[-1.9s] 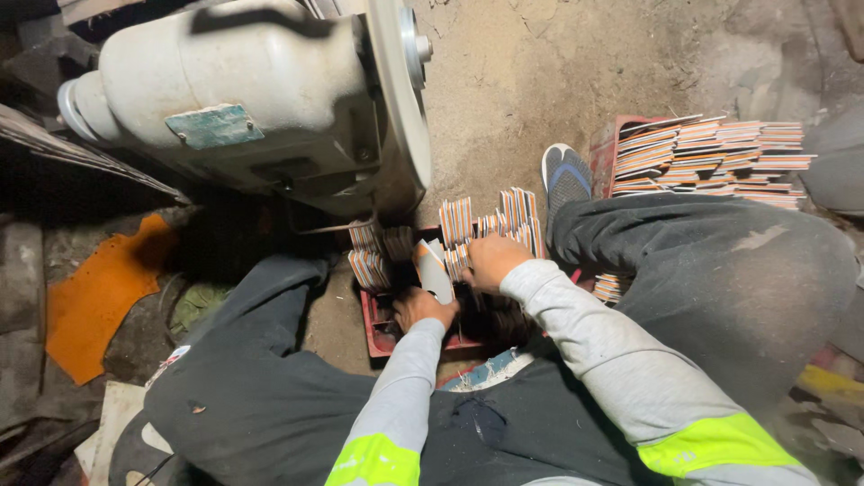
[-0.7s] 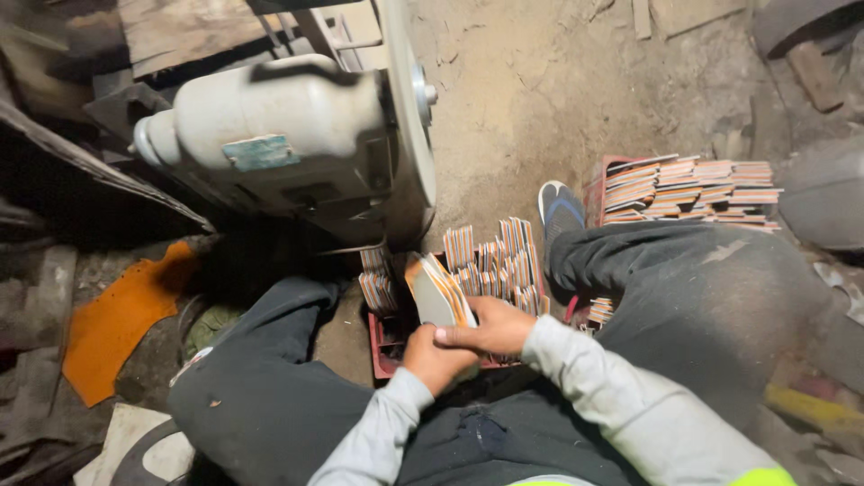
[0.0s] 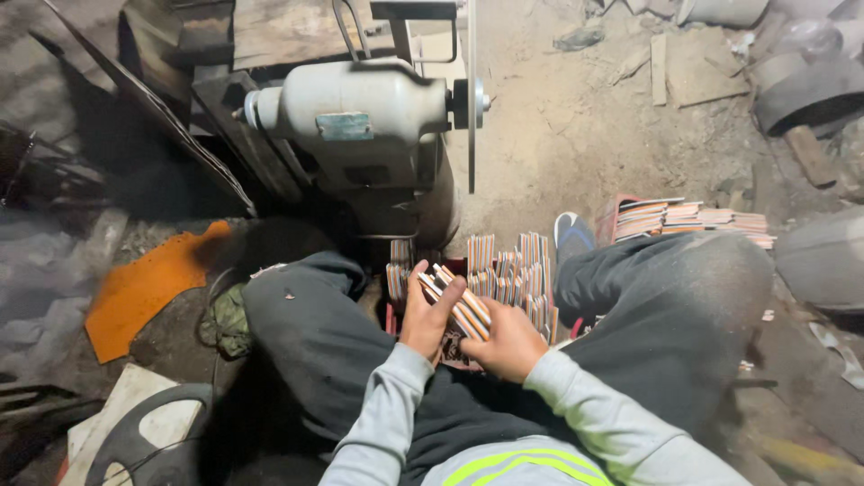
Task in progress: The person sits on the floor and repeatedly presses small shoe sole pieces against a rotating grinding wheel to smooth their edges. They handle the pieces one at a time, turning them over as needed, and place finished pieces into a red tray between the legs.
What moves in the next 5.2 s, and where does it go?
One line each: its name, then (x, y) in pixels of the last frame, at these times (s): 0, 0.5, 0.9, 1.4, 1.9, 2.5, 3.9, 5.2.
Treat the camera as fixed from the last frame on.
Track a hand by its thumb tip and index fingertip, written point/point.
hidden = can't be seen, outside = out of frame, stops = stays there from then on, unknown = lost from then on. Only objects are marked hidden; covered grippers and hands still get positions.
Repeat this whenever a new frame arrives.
stack of orange and white sole pieces: (456, 301) (460, 322) (464, 337) (462, 322) (452, 297) (437, 284) (463, 306) (472, 301)
left hand: (455, 286)/(431, 264) (425, 278)/(434, 279) (440, 279)/(448, 279) (446, 280)/(457, 256) (435, 250)/(449, 237) (434, 269)/(430, 241) (460, 292)/(441, 289) (478, 288)/(469, 277)
right hand: (466, 341)/(471, 307) (468, 365)/(480, 336) (464, 382)/(467, 363) (458, 384)/(461, 353) (453, 358)/(459, 344) (451, 344)/(450, 320) (508, 270)/(517, 247) (477, 326)/(491, 315)

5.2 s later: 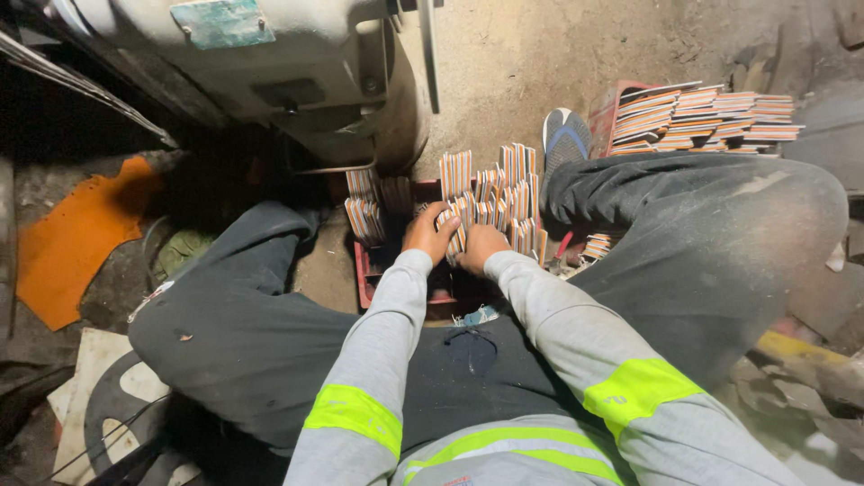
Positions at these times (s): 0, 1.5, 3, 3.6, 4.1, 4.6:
stack of orange and white sole pieces: (452, 232) (468, 221) (461, 220) (462, 214) stops
stack of orange and white sole pieces: (365, 220) (365, 220) (365, 220) (362, 204) (353, 203) (359, 186)
left hand: (459, 219)/(447, 205) (458, 200)/(445, 184) (469, 266)/(459, 254) (379, 209)/(349, 209) (376, 211)/(341, 207) (382, 198)/(340, 185)
right hand: (458, 260)/(474, 245) (488, 240)/(495, 228) (478, 232)/(483, 215) (477, 231)/(482, 219) (464, 230)/(468, 212) (458, 236)/(465, 224)

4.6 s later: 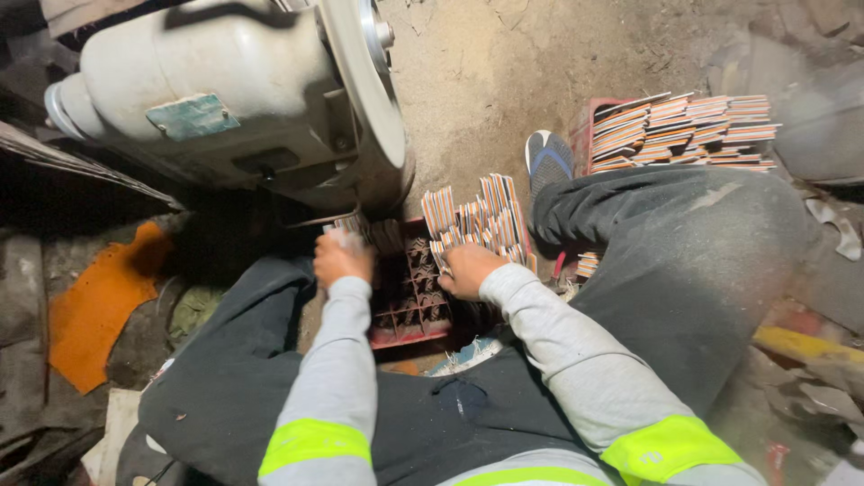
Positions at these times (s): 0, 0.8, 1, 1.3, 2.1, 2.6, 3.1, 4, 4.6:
stack of orange and white sole pieces: (346, 240) (391, 314) (390, 321) (386, 326) (394, 297) (402, 285) (395, 282) (420, 316) (420, 316)
single thin white sole piece: hidden hidden hidden hidden hidden hidden hidden (427, 164) (414, 147)
left hand: (371, 247)/(329, 240) (343, 264)/(373, 263) (374, 271)/(385, 262) (365, 278)/(386, 267) (324, 260)/(321, 251) (370, 262)/(364, 254) (371, 260)/(363, 252) (454, 230)/(451, 203) (439, 202)/(438, 178)
right hand: (444, 280)/(451, 267) (402, 355)/(385, 346) (402, 363)/(382, 345) (407, 382)/(409, 362) (421, 335)/(426, 311) (416, 321)/(429, 290) (420, 307)/(420, 292) (447, 183)/(435, 146) (440, 160)/(413, 120)

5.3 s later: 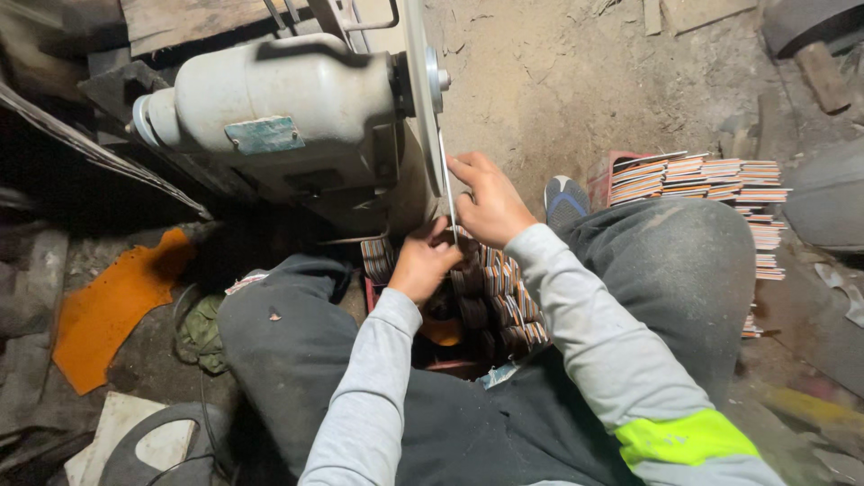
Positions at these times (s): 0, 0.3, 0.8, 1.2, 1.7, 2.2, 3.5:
single thin white sole piece: (447, 186) (442, 199) (449, 186) (441, 195) (447, 183) (457, 224) (458, 208)
left hand: (466, 247)/(464, 222) (467, 262)/(460, 235) (469, 242)/(467, 222) (462, 252)/(462, 231) (463, 230)/(469, 224) (472, 287)/(463, 262) (469, 275)/(453, 245)
right hand: (467, 195)/(447, 159) (463, 214)/(443, 173) (466, 204)/(450, 163) (466, 216)/(441, 176) (471, 200)/(448, 160) (479, 242)/(454, 219) (483, 227)/(460, 195)

